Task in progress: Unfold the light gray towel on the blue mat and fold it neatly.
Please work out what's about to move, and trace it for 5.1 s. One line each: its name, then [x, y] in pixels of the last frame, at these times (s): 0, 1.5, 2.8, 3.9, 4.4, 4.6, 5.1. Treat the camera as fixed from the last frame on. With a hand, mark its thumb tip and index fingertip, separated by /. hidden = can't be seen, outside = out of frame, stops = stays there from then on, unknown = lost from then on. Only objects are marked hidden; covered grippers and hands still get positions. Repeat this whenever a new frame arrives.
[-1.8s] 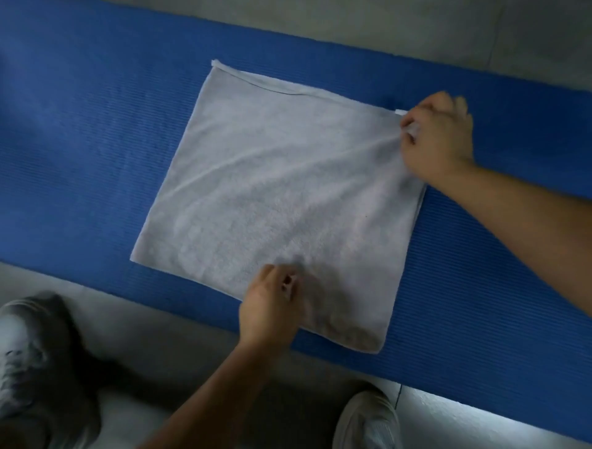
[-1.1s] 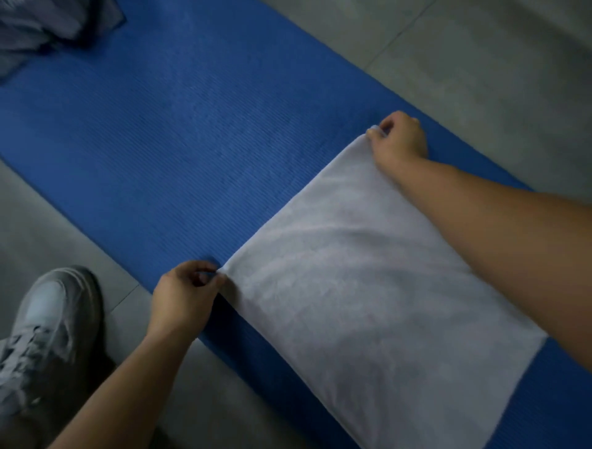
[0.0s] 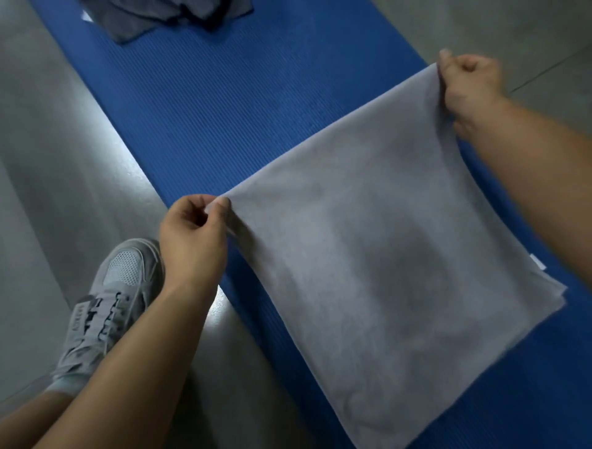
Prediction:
light gray towel: [388, 255] [431, 325] [434, 334] [393, 248] [383, 247] [389, 246] [389, 246]
left hand: [220, 199]/[221, 207] outside [317, 327]/[309, 327] [330, 341]/[312, 335] [354, 296]/[335, 252] [352, 298]/[328, 254] [349, 305]/[316, 260]
right hand: [440, 48]/[441, 77] [565, 295]/[565, 279] [448, 228]/[443, 214] [481, 241]/[475, 230] [378, 237]/[381, 201] [415, 205]/[430, 174] [422, 201]/[432, 172]

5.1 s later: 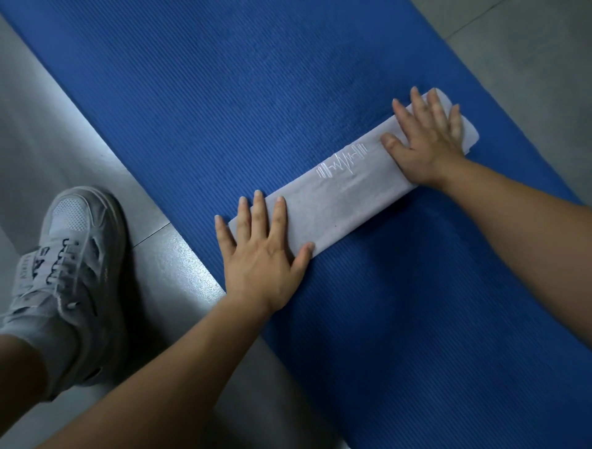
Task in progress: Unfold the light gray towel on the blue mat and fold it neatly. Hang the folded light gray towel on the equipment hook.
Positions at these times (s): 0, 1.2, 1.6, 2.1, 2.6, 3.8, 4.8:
light gray towel: [352, 182] [521, 123] hidden hidden hidden hidden hidden
left hand: [309, 241]/[277, 201] outside unknown
right hand: [385, 134]/[397, 103] outside unknown

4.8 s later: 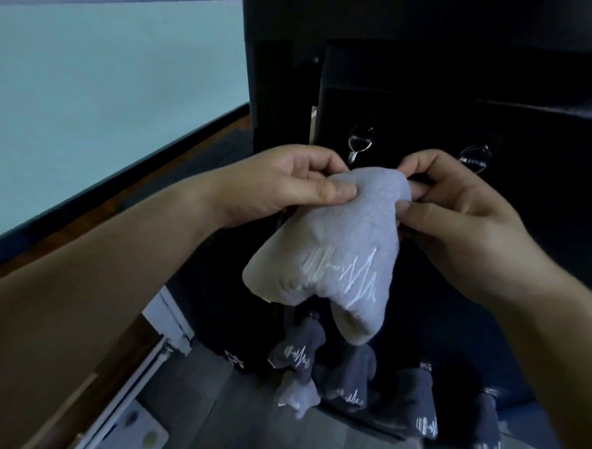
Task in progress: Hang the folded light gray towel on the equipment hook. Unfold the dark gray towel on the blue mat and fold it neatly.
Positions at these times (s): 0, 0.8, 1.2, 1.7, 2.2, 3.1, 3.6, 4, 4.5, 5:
light gray towel: [338, 245] [354, 225] [354, 222] [356, 218] [355, 220] [351, 259] hidden hidden hidden hidden
left hand: [348, 193]/[348, 197] [335, 162]/[323, 175] [318, 172]/[334, 164] [342, 211]/[333, 169] [324, 215]/[332, 193] outside outside unknown
right hand: [400, 207]/[396, 181] [378, 191]/[370, 174] [367, 199]/[361, 177] [346, 222]/[368, 174] [351, 244]/[371, 197] outside outside unknown

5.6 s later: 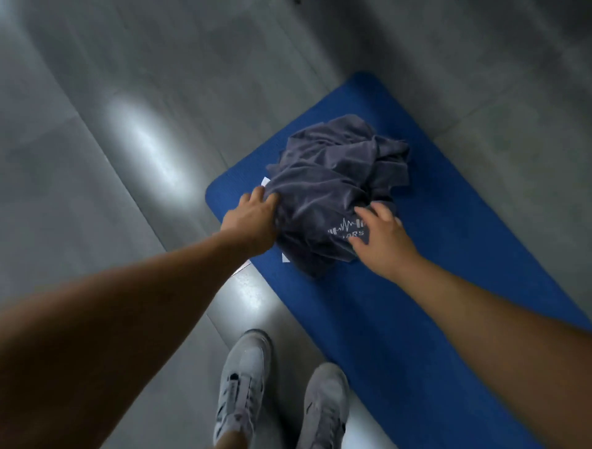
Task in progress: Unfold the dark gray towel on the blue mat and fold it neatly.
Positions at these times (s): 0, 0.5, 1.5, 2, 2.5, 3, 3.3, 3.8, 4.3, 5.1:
dark gray towel: [328, 199] [331, 204] outside outside [491, 430] outside outside outside [507, 408] [444, 375]
left hand: [277, 228]/[276, 193] [327, 209]/[312, 215] outside outside [482, 379]/[475, 381] [502, 411]/[489, 369] outside/[563, 438] outside/[549, 437] [419, 370]/[412, 372] [400, 337]/[398, 328]
right hand: [351, 237]/[357, 208] [343, 235]/[350, 237] outside outside [499, 383]/[496, 379] [522, 386]/[522, 391] outside outside outside [470, 339]/[472, 345]

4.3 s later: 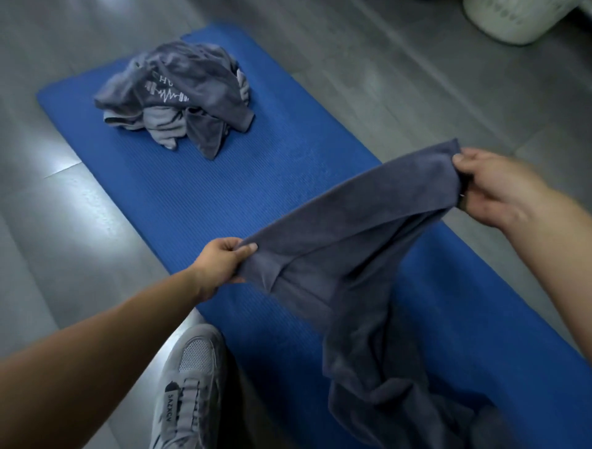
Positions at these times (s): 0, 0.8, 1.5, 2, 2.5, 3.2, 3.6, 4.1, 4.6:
dark gray towel: [365, 296] [308, 285] [330, 296] [327, 304] [355, 296] [401, 316] [426, 333] [421, 330] [463, 353]
left hand: [257, 247]/[255, 258] [238, 215]/[239, 207] [293, 296]/[296, 294] [342, 266]/[338, 265] [374, 235]/[368, 233] [484, 334]/[490, 297] [543, 341]/[534, 338] [525, 335]/[520, 332] [527, 313]/[525, 312]
right hand: [451, 156]/[444, 150] [318, 220]/[317, 220] [289, 329]/[298, 322] [348, 281]/[353, 287] [407, 274]/[397, 266] [522, 367]/[515, 350] [532, 422]/[526, 392] [459, 397]/[466, 407] outside

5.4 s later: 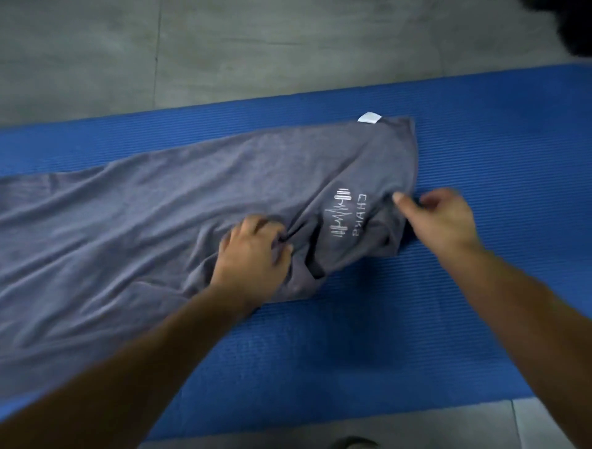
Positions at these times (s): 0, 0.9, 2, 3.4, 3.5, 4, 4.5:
dark gray towel: [190, 222] [207, 244] [199, 246] [25, 313] [13, 318] [9, 310] [199, 270]
left hand: [287, 247]/[281, 236] [314, 274]/[293, 232] [195, 267]/[171, 243] outside outside outside [287, 344]/[281, 344]
right hand: [396, 194]/[417, 204] [444, 257]/[459, 272] [264, 283]/[258, 262] outside outside outside [268, 121]/[259, 125]

